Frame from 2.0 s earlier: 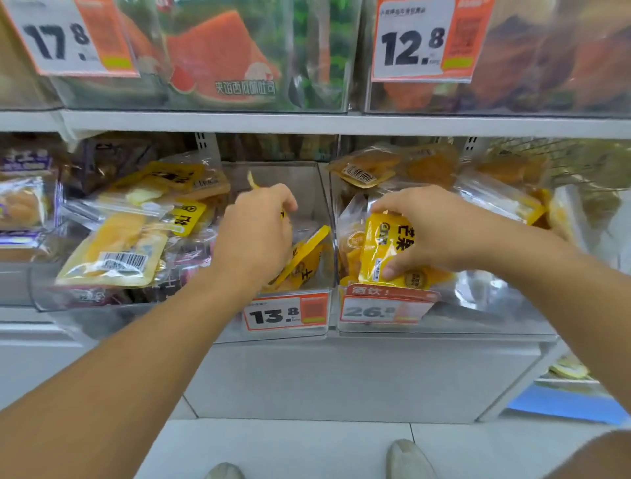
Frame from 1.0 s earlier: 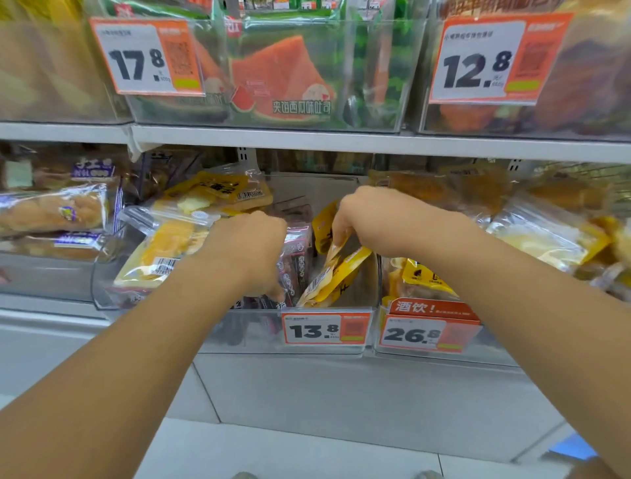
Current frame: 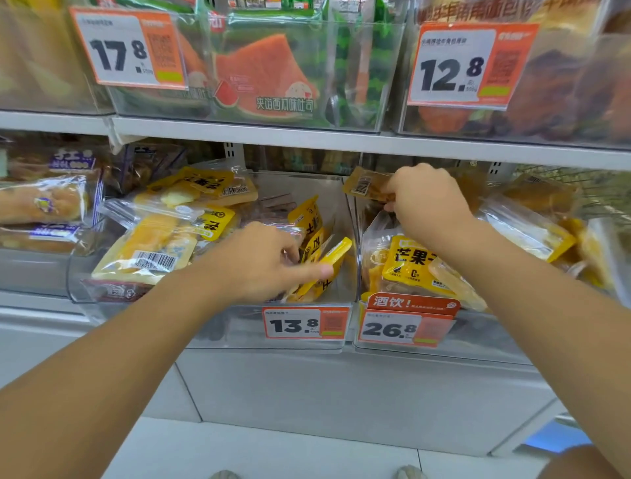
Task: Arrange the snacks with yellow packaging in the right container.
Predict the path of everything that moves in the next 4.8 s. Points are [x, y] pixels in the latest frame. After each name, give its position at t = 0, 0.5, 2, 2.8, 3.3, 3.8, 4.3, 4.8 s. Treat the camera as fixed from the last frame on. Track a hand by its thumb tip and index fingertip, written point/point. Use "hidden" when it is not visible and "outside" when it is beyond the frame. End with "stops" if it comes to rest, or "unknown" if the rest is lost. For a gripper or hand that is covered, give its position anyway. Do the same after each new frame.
yellow dried mango packet: [426, 269] [426, 269] [426, 269] [426, 269] [426, 269] [468, 242] [457, 250] [451, 242]
yellow dried mango packet: [371, 186] [328, 204] hidden [324, 271] stops
yellow dried mango packet: [525, 230] [525, 230] [448, 246] [310, 190] [266, 210] [248, 217] stops
left hand: [327, 263]/[292, 274] [335, 252]/[327, 273] [422, 276]/[409, 191] [269, 190]/[290, 179] [234, 223]/[250, 203] [422, 241]/[400, 210] [400, 258]/[390, 195] [395, 231]/[407, 208]
right hand: [403, 200]/[393, 199] [360, 183]/[359, 189] [454, 291]/[436, 210] [332, 203]/[317, 186] [301, 222]/[282, 191] [438, 269]/[445, 199] [427, 293]/[423, 220] [421, 273]/[428, 231]

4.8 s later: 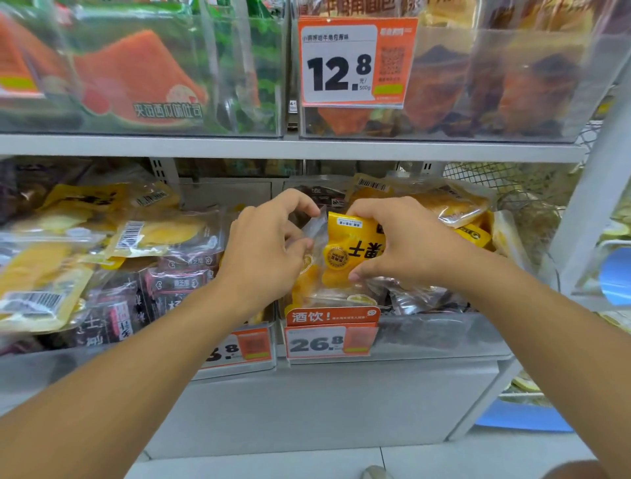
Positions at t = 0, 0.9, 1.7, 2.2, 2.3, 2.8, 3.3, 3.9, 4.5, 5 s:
yellow dried mango packet: [350, 252] [328, 198] [244, 185] [110, 183] [114, 215] [158, 238] [90, 234] stops
yellow dried mango packet: [444, 204] [367, 223] [305, 182] [149, 190] [145, 215] [203, 228] [232, 233] [156, 242] [158, 230] [156, 235]
black dried plum packet: [320, 196] hidden hidden hidden hidden hidden [299, 199] [183, 241] [114, 307] [162, 311]
left hand: [314, 239]/[319, 215] [297, 206]/[295, 205] [205, 191]/[214, 187] [42, 199]/[56, 197] [62, 224]/[66, 224] [128, 250]/[138, 204] [218, 255]/[237, 223] [142, 296]/[147, 240] [138, 308]/[153, 247] [108, 305]/[141, 264]
right hand: [343, 280]/[347, 236] [369, 243]/[381, 195] [360, 193]/[348, 187] [199, 189]/[174, 174] [190, 223]/[153, 215] [203, 223]/[215, 220] [300, 219]/[302, 205] [173, 206]/[129, 173] [133, 307]/[156, 304] [172, 318]/[213, 307]

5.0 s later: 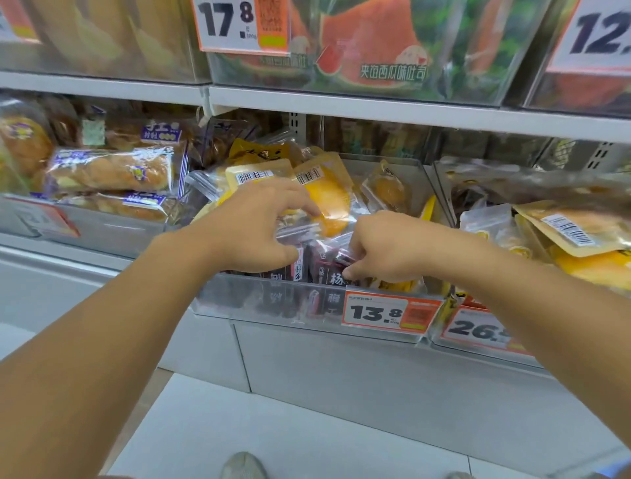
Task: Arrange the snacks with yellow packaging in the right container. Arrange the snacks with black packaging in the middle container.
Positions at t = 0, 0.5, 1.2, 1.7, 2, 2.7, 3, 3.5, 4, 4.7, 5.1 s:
yellow dried mango packet: [327, 196] [337, 217] [385, 217] stops
yellow dried mango packet: outside outside outside outside outside [613, 220] [626, 184] [429, 151] [309, 164] [314, 189] [314, 189]
yellow dried mango packet: [596, 265] [596, 265] [596, 265] [611, 255] [608, 230] [575, 236] [593, 200] [415, 172] [305, 210] [323, 224] [335, 233]
yellow dried mango packet with barcode: [582, 225] [582, 225] [582, 225] [582, 225] [582, 225] [582, 225] [582, 225] [582, 225] [582, 225] [531, 246] [595, 257]
left hand: [299, 249]/[319, 219] [351, 266]/[362, 212] outside [604, 283]/[614, 231] [615, 236]/[618, 249] [525, 222]/[542, 218] [544, 177]/[548, 176] [366, 155]/[391, 135] [269, 205]/[282, 173] [485, 212]/[453, 186] [507, 239]/[517, 209]
right hand: [339, 273]/[376, 271] [351, 254]/[365, 231] outside outside outside outside outside [495, 189]/[478, 138] [358, 215]/[315, 174] [489, 252]/[481, 194] [554, 246]/[536, 210]

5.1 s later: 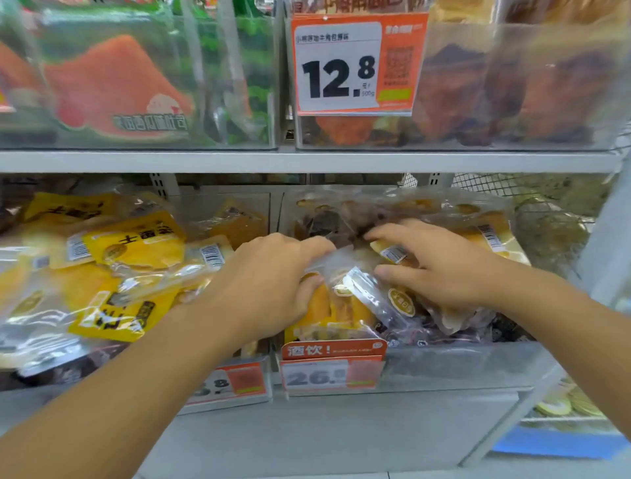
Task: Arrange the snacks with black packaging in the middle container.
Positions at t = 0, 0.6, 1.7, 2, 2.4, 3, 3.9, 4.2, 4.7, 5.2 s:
yellow dried mango packet with barcode: [414, 272] [430, 282] stops
black dried plum packet: [323, 223] [318, 227] [485, 258] [462, 241] hidden hidden [474, 258] [474, 258] [474, 258] hidden
black dried plum packet: hidden hidden [382, 225] [382, 225] [370, 230] [396, 217] [510, 245] [517, 245] [505, 252] hidden
left hand: [328, 274]/[336, 240] [320, 278]/[302, 280] [389, 302]/[357, 255] [381, 278]/[353, 238] [364, 285]/[365, 240] [363, 283]/[353, 234] [446, 282]/[398, 215] [434, 290]/[409, 216] [375, 286]/[311, 272] [344, 295]/[344, 250]
right hand: [374, 270]/[362, 234] [310, 241]/[306, 210] [565, 282]/[502, 242] [468, 226]/[451, 241] [355, 230]/[384, 215] [400, 213]/[395, 213] [572, 254]/[552, 251] [596, 293]/[570, 287] [518, 262]/[532, 270] [349, 226]/[310, 212]

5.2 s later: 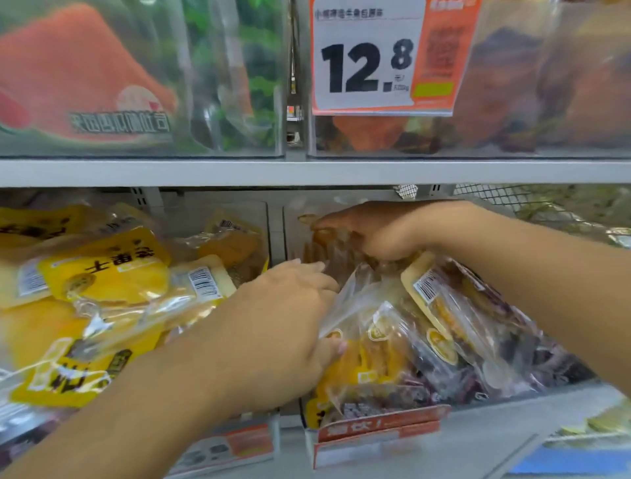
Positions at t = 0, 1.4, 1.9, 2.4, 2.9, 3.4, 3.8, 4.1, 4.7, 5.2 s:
clear and yellow mango packet: [333, 245] [363, 235] [360, 231] [344, 239] [338, 222] [338, 233] [339, 232] [342, 230] [342, 246] [338, 255]
left hand: [366, 332]/[360, 273] [400, 293]/[373, 262] [401, 296]/[377, 255] [399, 297]/[375, 265] [401, 297]/[372, 275] [402, 296]/[376, 265] [400, 300]/[370, 276] [392, 281]/[350, 272] [387, 320]/[393, 269] [391, 319]/[404, 262]
right hand: [359, 240]/[313, 225] [366, 223]/[378, 209] [372, 196]/[369, 209] [320, 240]/[353, 235] [354, 191]/[356, 199] [353, 228]/[360, 234] [350, 230]/[354, 226] [356, 242]/[364, 219] [350, 269]/[318, 253] [348, 267]/[341, 267]

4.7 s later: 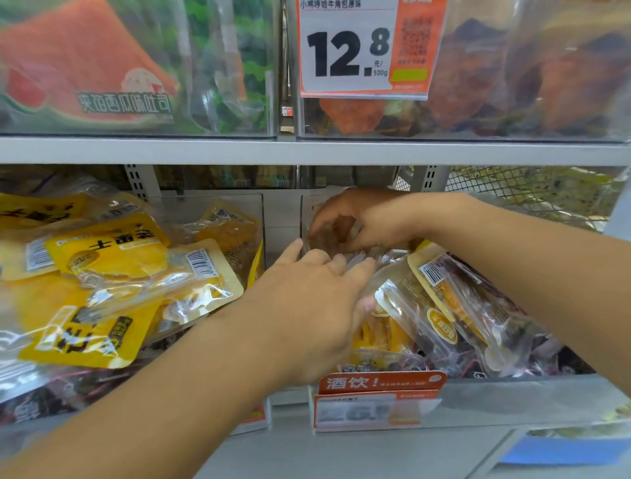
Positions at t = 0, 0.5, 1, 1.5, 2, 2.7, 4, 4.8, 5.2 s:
clear and yellow mango packet: [333, 232] [330, 242] [346, 234] [343, 229] [343, 222] stops
left hand: [372, 292]/[379, 248] [375, 289]/[388, 239] [380, 286]/[395, 241] [390, 291]/[394, 242] [384, 257]/[383, 245] [320, 228]/[321, 203] [373, 245]/[355, 279] [372, 241]/[351, 279] [376, 244]/[356, 279]
right hand: [341, 254]/[310, 239] [340, 253]/[333, 254] [361, 219]/[387, 226] [351, 245]/[364, 224] [360, 240]/[350, 213] [358, 256]/[351, 218] [364, 222]/[391, 190] [382, 207]/[379, 207] [360, 204]/[357, 200]

